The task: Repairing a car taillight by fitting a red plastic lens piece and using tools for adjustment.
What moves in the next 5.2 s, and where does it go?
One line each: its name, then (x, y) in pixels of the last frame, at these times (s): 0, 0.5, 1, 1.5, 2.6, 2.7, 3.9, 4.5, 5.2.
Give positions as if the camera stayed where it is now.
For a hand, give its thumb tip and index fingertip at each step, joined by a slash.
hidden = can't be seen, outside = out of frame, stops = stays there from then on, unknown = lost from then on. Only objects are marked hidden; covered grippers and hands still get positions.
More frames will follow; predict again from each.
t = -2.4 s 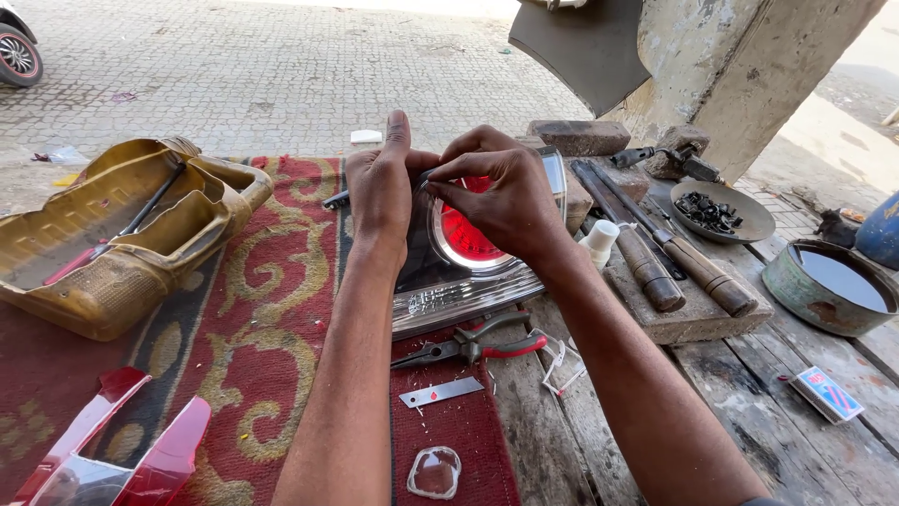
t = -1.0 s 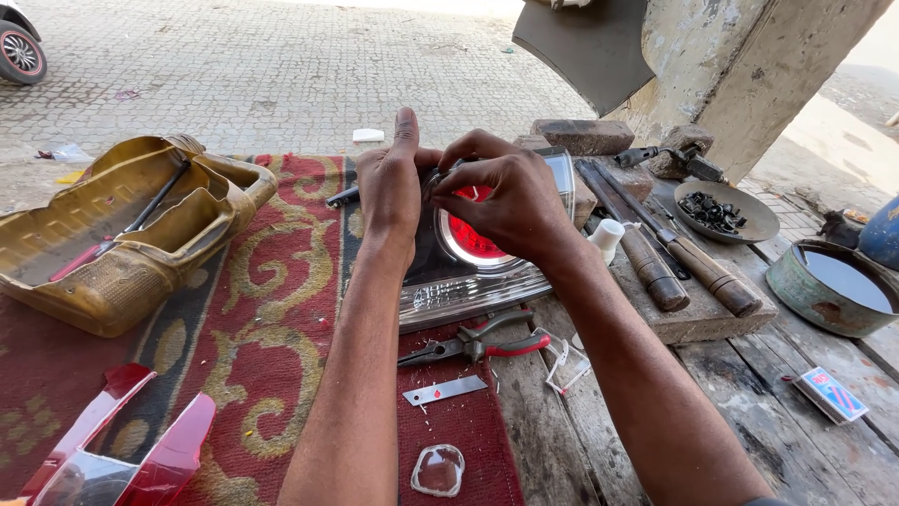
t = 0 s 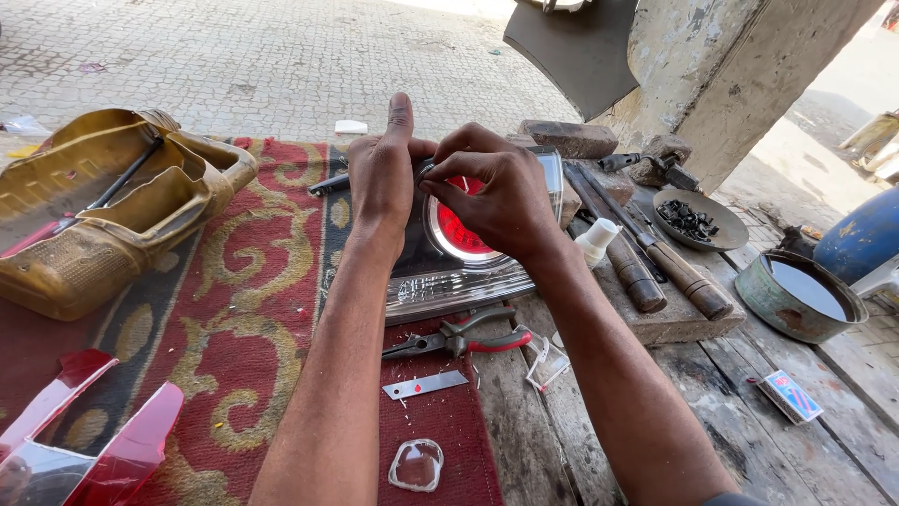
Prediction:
car taillight assembly: (466, 239) (469, 238) (462, 236) (455, 230) (453, 234) (454, 233) (456, 232) (443, 243) (440, 243)
left hand: (402, 98)/(450, 147) (402, 94)/(449, 158) (441, 192)/(444, 157) (427, 171)/(427, 148) (416, 184)/(429, 152) (410, 195)/(431, 154) (407, 192)/(431, 150) (388, 99)/(436, 161) (386, 95)/(374, 181)
right hand: (429, 182)/(428, 182) (422, 183)/(425, 183) (506, 138)/(502, 127) (554, 151)/(542, 139) (516, 160)/(523, 139) (517, 159)/(525, 138) (512, 162)/(516, 139) (404, 182)/(399, 174) (405, 171)/(397, 182)

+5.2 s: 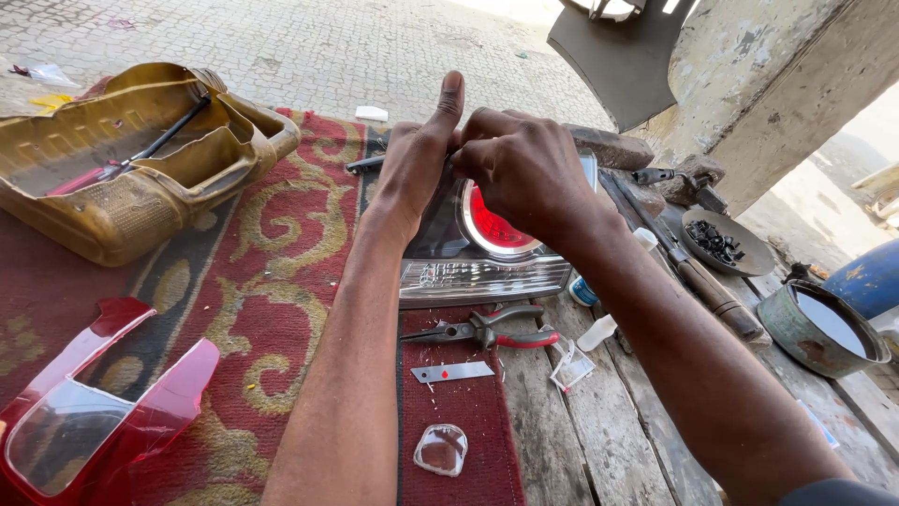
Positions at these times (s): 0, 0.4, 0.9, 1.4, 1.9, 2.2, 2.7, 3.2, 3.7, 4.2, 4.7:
left hand: (463, 77)/(436, 161) (466, 77)/(441, 164) (471, 76)/(437, 163) (471, 72)/(443, 167) (472, 79)/(448, 165) (474, 79)/(442, 162) (472, 88)/(487, 163) (489, 181)/(486, 143) (453, 138)/(458, 138) (470, 179)/(480, 139) (464, 168)/(479, 139)
right hand: (460, 157)/(450, 167) (475, 149)/(458, 160) (473, 150)/(460, 167) (477, 152)/(472, 168) (467, 153)/(469, 166) (466, 149)/(467, 161) (484, 151)/(476, 163) (564, 150)/(587, 137) (558, 153)/(589, 146) stops

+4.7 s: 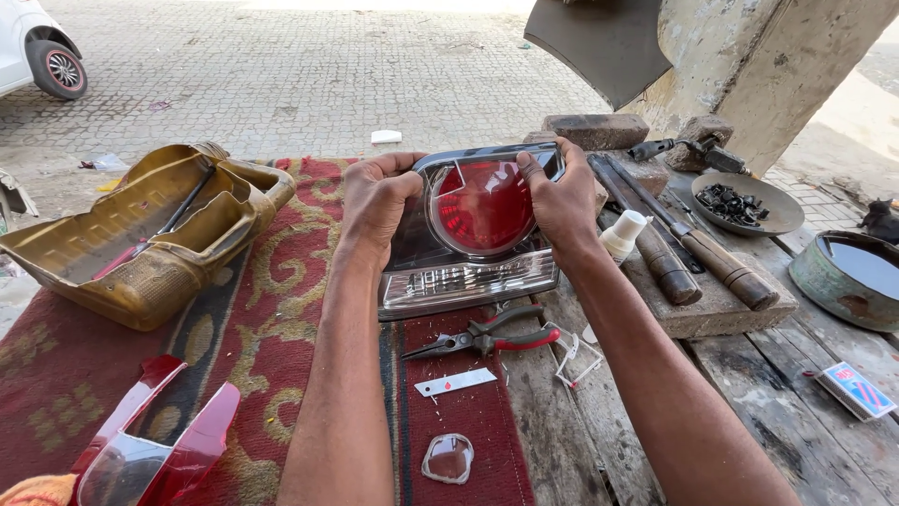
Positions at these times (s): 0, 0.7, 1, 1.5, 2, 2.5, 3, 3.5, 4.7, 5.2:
car taillight assembly: (471, 231) (471, 231) (471, 231) (473, 230) (471, 231) (468, 231) (471, 231) (475, 230) (462, 167) (498, 116)
left hand: (423, 191)/(436, 159) (434, 188)/(438, 157) (434, 181)/(439, 158) (431, 181)/(440, 158) (431, 187)/(440, 156) (450, 220)/(443, 153) (460, 178)/(439, 155) (410, 151)/(424, 140) (374, 132)/(388, 154) (420, 147)/(434, 172)
right hand: (519, 152)/(557, 139) (522, 152)/(558, 139) (521, 152)/(557, 138) (522, 152)/(559, 140) (522, 152)/(557, 140) (522, 153)/(558, 141) (523, 152)/(558, 140) (522, 151)/(558, 139) (558, 103)/(597, 82) (493, 136)/(552, 70)

